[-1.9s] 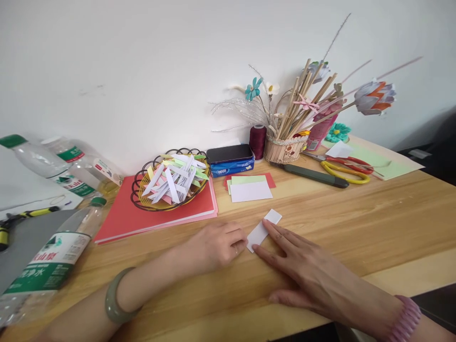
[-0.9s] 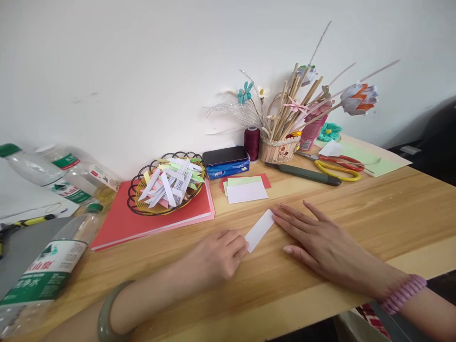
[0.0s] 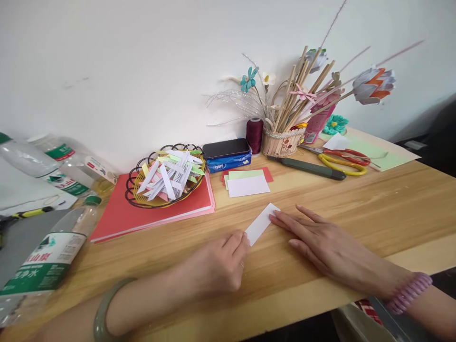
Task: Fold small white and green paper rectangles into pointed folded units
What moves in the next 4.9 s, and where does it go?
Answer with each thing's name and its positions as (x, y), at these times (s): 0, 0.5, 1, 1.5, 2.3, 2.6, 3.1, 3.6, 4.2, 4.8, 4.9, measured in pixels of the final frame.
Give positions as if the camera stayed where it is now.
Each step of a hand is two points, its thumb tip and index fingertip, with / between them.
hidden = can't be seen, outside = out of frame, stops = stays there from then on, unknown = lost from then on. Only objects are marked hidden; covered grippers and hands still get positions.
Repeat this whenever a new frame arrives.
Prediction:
white paper rectangle: (261, 224) (262, 221) (261, 224) (261, 216) (250, 216) (238, 204) (239, 212) (246, 231) (252, 216) stops
left hand: (243, 256)/(247, 245) (255, 243)/(262, 232) (245, 254)/(251, 244) (238, 255)/(247, 250) (244, 225)/(248, 236) (250, 219)/(251, 224) (245, 235)/(248, 239) (240, 223)/(232, 243) (240, 228)/(243, 229) (240, 234)/(241, 238) (242, 238)/(241, 239)
right hand: (288, 239)/(269, 216) (282, 248)/(266, 225) (292, 229)/(276, 213) (273, 216)/(273, 203) (262, 215)/(255, 211) (265, 244)/(240, 228) (265, 234)/(239, 222) (270, 238)/(251, 229) (266, 225)/(254, 223) (255, 228)/(259, 238) (256, 226)/(260, 237)

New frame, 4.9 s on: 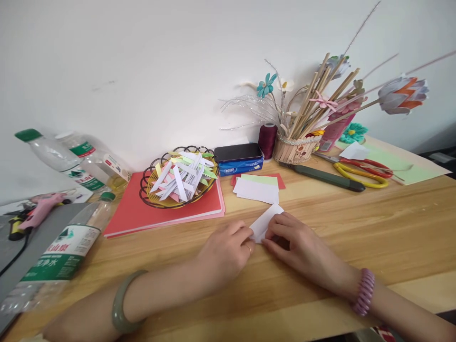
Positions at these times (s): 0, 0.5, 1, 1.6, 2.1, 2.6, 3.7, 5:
white paper rectangle: (264, 223) (263, 223) (262, 223) (263, 221) (265, 242) (273, 264) (272, 266) (270, 267)
left hand: (253, 246)/(251, 246) (253, 250)/(256, 241) (254, 254)/(259, 243) (250, 245)/(252, 240) (251, 230)/(249, 233) (256, 236)/(256, 238) (255, 235)/(245, 243) (257, 243)/(257, 240)
right hand: (268, 235)/(272, 247) (268, 235)/(272, 244) (268, 234)/(273, 244) (277, 243)/(264, 237) (267, 317)/(252, 276) (271, 230)/(275, 237) (271, 242)/(262, 244) (275, 242)/(255, 235)

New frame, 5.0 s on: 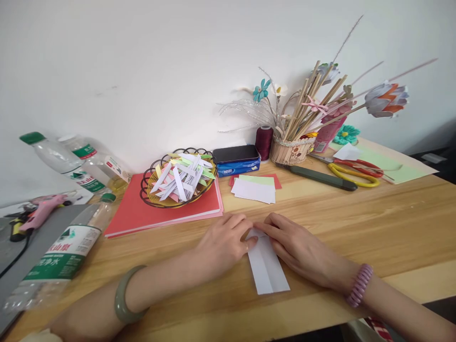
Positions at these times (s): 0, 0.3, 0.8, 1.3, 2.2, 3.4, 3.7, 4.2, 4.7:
white paper rectangle: (266, 262) (266, 263) (266, 262) (274, 239) (267, 231) (267, 230) (269, 230) (269, 242) (277, 261)
left hand: (254, 240)/(254, 237) (252, 243)/(255, 237) (248, 242)/(257, 240) (259, 251)/(255, 256) (255, 256)/(259, 250) (261, 254)/(257, 254) (261, 254)/(257, 253) (257, 248)/(258, 245) (254, 245)/(259, 244)
right hand: (272, 239)/(252, 233) (274, 243)/(254, 238) (299, 263)/(278, 257) (278, 259)/(274, 264) (275, 242)/(277, 254) (280, 238)/(278, 243) (293, 260)/(273, 251) (273, 287)/(257, 263) (273, 229)/(273, 236)

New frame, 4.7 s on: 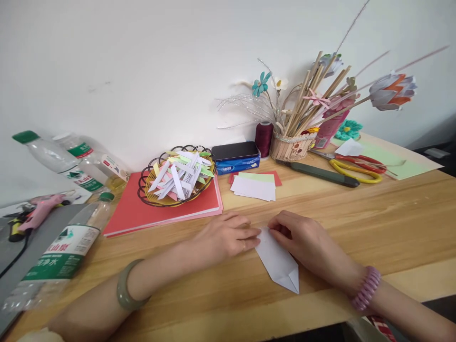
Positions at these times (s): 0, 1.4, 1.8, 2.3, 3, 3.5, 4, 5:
white paper rectangle: (276, 259) (268, 261) (268, 262) (269, 262) (268, 263) (260, 259) (258, 260) (267, 241)
left hand: (253, 243)/(258, 242) (256, 244)/(259, 239) (261, 243)/(255, 242) (261, 244)/(258, 242) (260, 246)/(263, 237) (255, 247)/(264, 240) (249, 243)/(266, 241) (258, 255)/(255, 256)
right hand: (273, 228)/(273, 234) (274, 241)/(270, 247) (275, 241)/(269, 246) (275, 238)/(265, 241) (278, 242)/(265, 240) (292, 254)/(274, 249) (285, 255)/(267, 248) (286, 243)/(282, 247)

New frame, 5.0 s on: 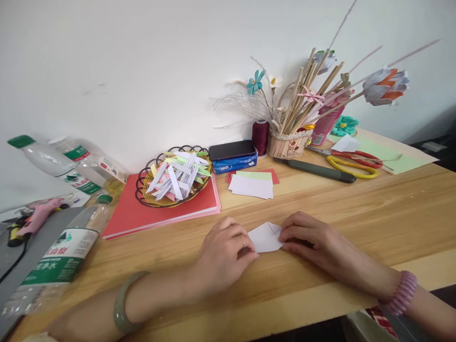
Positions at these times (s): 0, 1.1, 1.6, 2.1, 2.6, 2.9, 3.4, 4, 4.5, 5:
left hand: (257, 252)/(253, 253) (252, 242)/(251, 249) (252, 246)/(251, 250) (252, 247)/(252, 251) (249, 244)/(254, 243) (247, 243)/(251, 245) (244, 250)/(248, 259) (246, 253)/(246, 251) stops
right hand: (284, 240)/(280, 244) (279, 229)/(283, 237) (279, 228)/(286, 237) (279, 229)/(286, 236) (279, 227)/(284, 234) (281, 253)/(267, 248) (277, 259)/(258, 244) (278, 260)/(258, 246) (277, 259)/(258, 247) (307, 250)/(282, 234)

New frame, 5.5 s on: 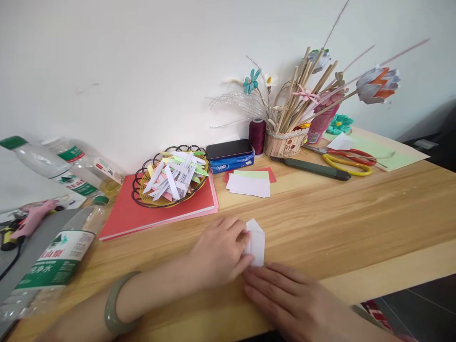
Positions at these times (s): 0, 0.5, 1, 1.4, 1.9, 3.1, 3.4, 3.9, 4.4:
white paper rectangle: (254, 244) (257, 242) (256, 239) (255, 238) (255, 236) (258, 235) stops
left hand: (252, 253)/(249, 237) (247, 241)/(248, 241) (246, 248)/(244, 248) (246, 248)/(244, 252) (243, 240)/(242, 248) (253, 254)/(263, 245) (253, 263)/(261, 244) stops
right hand: (276, 317)/(243, 295) (282, 246)/(269, 234) (273, 245)/(271, 247) (271, 236)/(271, 244) (268, 230)/(271, 239) (271, 220)/(271, 225) (271, 221)/(271, 227) (272, 225)/(272, 231) (269, 223)/(270, 232)

